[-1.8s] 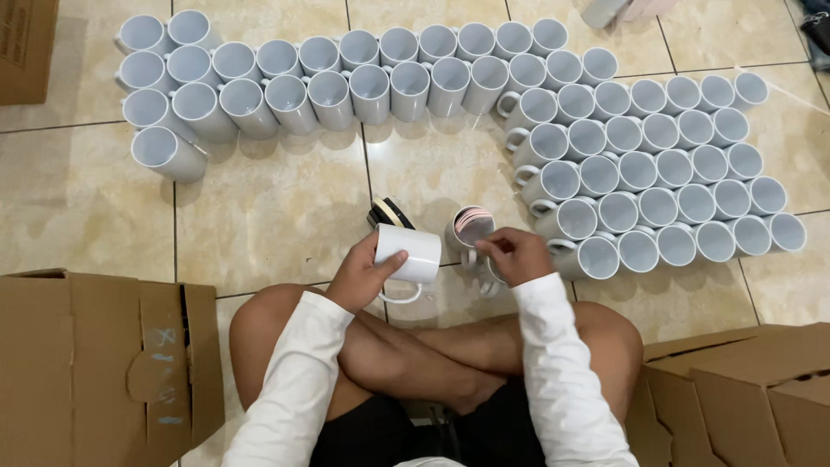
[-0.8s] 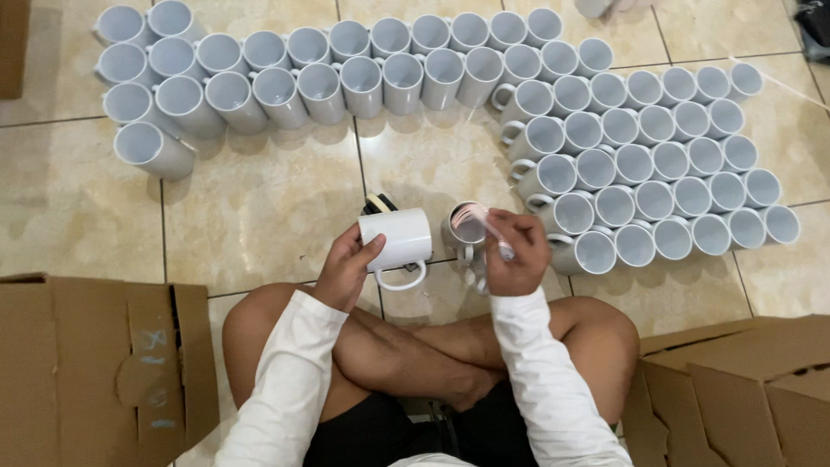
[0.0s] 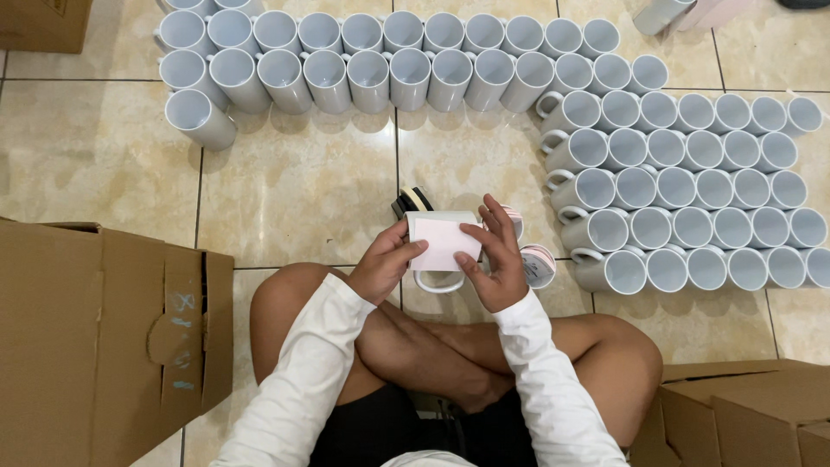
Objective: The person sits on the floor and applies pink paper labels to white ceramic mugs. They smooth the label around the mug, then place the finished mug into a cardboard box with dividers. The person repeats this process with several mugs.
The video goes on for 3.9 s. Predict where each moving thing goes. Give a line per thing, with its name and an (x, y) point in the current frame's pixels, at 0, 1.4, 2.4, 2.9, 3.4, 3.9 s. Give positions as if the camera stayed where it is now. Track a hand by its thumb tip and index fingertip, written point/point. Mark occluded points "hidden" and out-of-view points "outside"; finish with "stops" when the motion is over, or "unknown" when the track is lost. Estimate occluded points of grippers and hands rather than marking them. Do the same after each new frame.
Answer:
white ceramic mug: (442, 240) (454, 244) (455, 255) stops
pink paper label: (445, 245) (455, 244) (458, 257) stops
left hand: (427, 242)/(436, 221) (427, 239)/(421, 227) (445, 292)/(442, 226) (443, 287)/(438, 230) stops
right hand: (459, 253)/(462, 227) (462, 269)/(471, 231) (466, 281)/(474, 240) stops

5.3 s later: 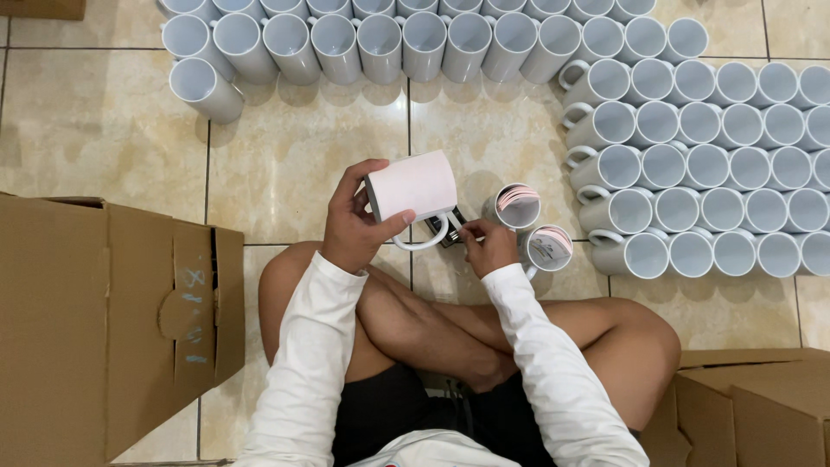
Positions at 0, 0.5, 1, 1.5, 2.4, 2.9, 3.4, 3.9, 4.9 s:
white ceramic mug: (411, 188) (423, 207) (446, 224) (454, 235) (457, 249) (462, 239) (407, 185) (414, 186) (411, 180)
pink paper label: (414, 189) (426, 209) (460, 230) (468, 243) (470, 257) (474, 248) (411, 188) (416, 189) (414, 182)
small piece of tape: (455, 224) (476, 225) (501, 225) (484, 231) hidden hidden hidden hidden hidden
small piece of tape: hidden hidden hidden hidden hidden hidden (454, 221) (458, 225) (480, 243)
left hand: (411, 215)/(382, 167) (423, 241)/(398, 184) (447, 257)/(446, 210) (458, 265)/(468, 226) (460, 275)/(476, 246) (462, 269)/(471, 233) (415, 218)/(378, 171) stops
right hand: (465, 232)/(464, 229) (466, 243)/(482, 233) (505, 229)/(509, 215) (487, 226)/(484, 228) (484, 217)/(497, 213) (488, 228)/(502, 208) (451, 231)/(456, 223) (464, 231)/(461, 229) (467, 241)/(494, 245)

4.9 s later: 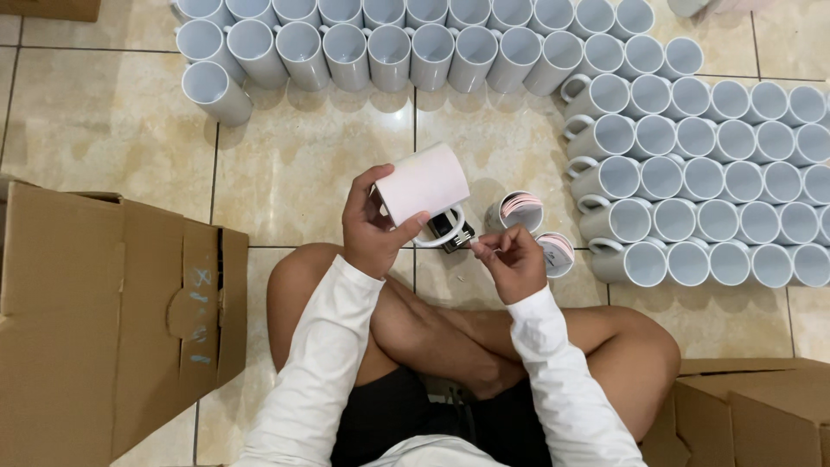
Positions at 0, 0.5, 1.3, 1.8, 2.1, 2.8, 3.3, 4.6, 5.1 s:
white ceramic mug: (421, 185) (449, 206) (454, 217) (472, 234) (561, 292) (737, 391) outside outside outside
pink paper label: (424, 188) (458, 208) (464, 220) (490, 238) (609, 307) outside outside outside outside
small piece of tape: (485, 249) (460, 237) hidden hidden hidden hidden hidden hidden hidden
left hand: (426, 219)/(389, 173) (460, 239)/(434, 191) (463, 248)/(442, 199) (486, 268)/(467, 218) (618, 340)/(609, 278) outside outside outside outside
right hand: (472, 247)/(499, 251) (465, 234)/(500, 240) (474, 241)/(498, 204) (492, 264)/(540, 235) (599, 340)/(651, 331) outside outside outside outside

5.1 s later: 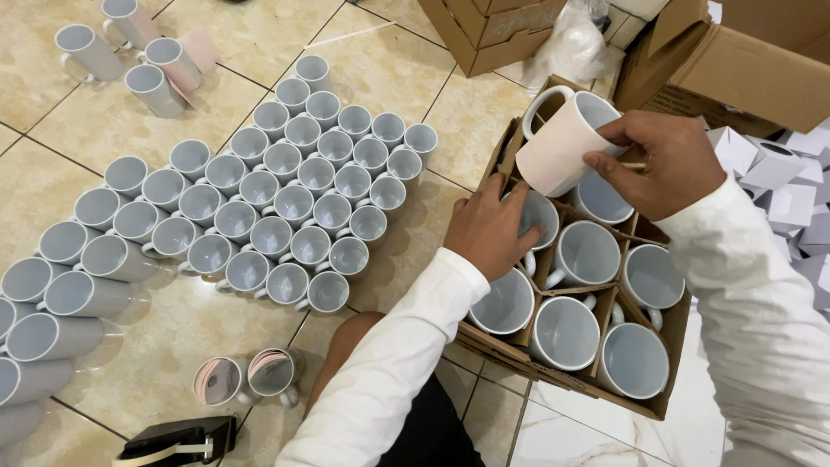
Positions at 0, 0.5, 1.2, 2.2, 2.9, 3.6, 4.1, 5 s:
white ceramic mug: (571, 144) (571, 147) (570, 146) (528, 169) (528, 169) (528, 169) hidden hidden
left hand: (535, 227)/(521, 196) (526, 220)/(524, 181) (523, 221)/(523, 183) (525, 225)/(526, 187) (520, 210)/(514, 166) (198, 346)/(181, 310) (270, 314)/(267, 292) (263, 309)/(268, 309)
right hand: (590, 156)/(600, 145) (592, 156)/(599, 146) (588, 157)/(606, 149) (556, 158)/(549, 147) (524, 200)/(522, 160) (207, 346)/(176, 298) (272, 310)/(266, 290) (279, 313)/(270, 293)

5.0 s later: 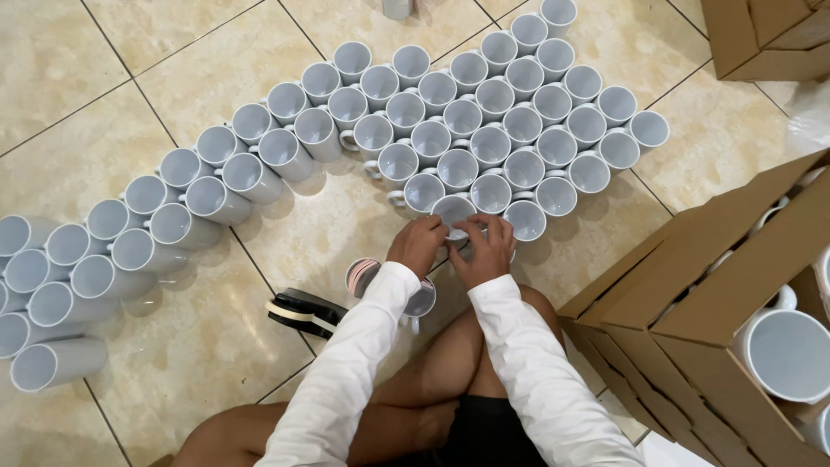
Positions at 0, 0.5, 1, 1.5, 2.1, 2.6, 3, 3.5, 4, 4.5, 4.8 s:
white ceramic mug: (453, 218) (383, 296) (371, 320) (315, 316) (328, 311) (326, 310) (326, 317) (334, 314) (336, 315) stops
pink paper label: hidden hidden hidden (369, 265) (366, 267) (311, 311) (311, 329) (321, 326) (324, 326) (327, 327) (331, 331)
left hand: (437, 238)/(441, 240) (358, 285)/(354, 287) (360, 353)/(361, 334) (304, 320)/(302, 315) (311, 319)/(317, 314) (301, 322)/(316, 313) (300, 325)/(317, 320) (311, 335)/(319, 332) (297, 334)/(317, 329) (317, 346)/(322, 332) (338, 358)/(307, 337)
right hand: (451, 248)/(455, 226) (379, 324)/(384, 259) (401, 289)/(374, 316) (384, 273)/(380, 260) (372, 263)/(373, 258) (302, 360)/(302, 343) (321, 340)/(316, 320) (331, 336)/(332, 297) (350, 339)/(343, 298) (353, 343)/(346, 302) (356, 350)/(349, 310)

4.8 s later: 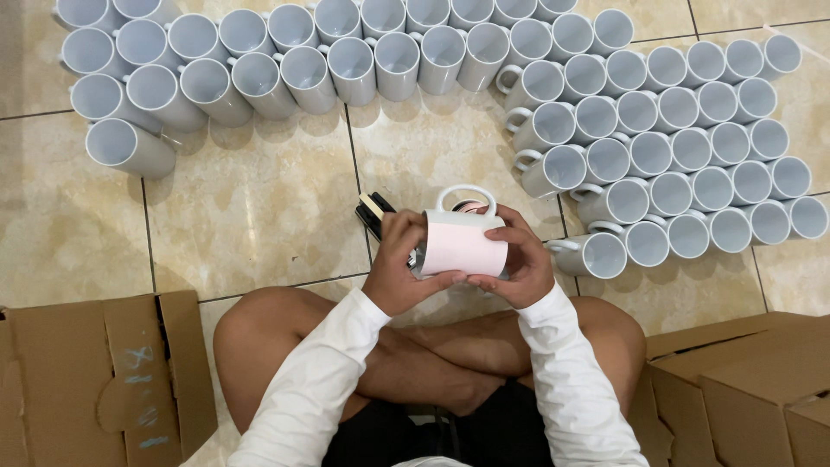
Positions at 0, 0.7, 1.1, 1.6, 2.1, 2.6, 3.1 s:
white ceramic mug: (460, 244) (463, 253) (464, 253) (461, 253) (460, 252) (452, 253) (327, 210)
pink paper label: (464, 249) (467, 259) (468, 260) (467, 258) (466, 257) (456, 258) (329, 214)
left hand: (464, 278)/(436, 243) (461, 291)/(453, 235) (460, 296)/(452, 234) (459, 290)/(450, 232) (456, 286)/(446, 232) (447, 289)/(434, 232) (338, 249)/(291, 195)
right hand: (470, 281)/(489, 238) (473, 285)/(488, 244) (475, 285)/(488, 242) (474, 287)/(487, 242) (473, 286)/(486, 242) (469, 294)/(477, 231) (416, 249)/(416, 242)

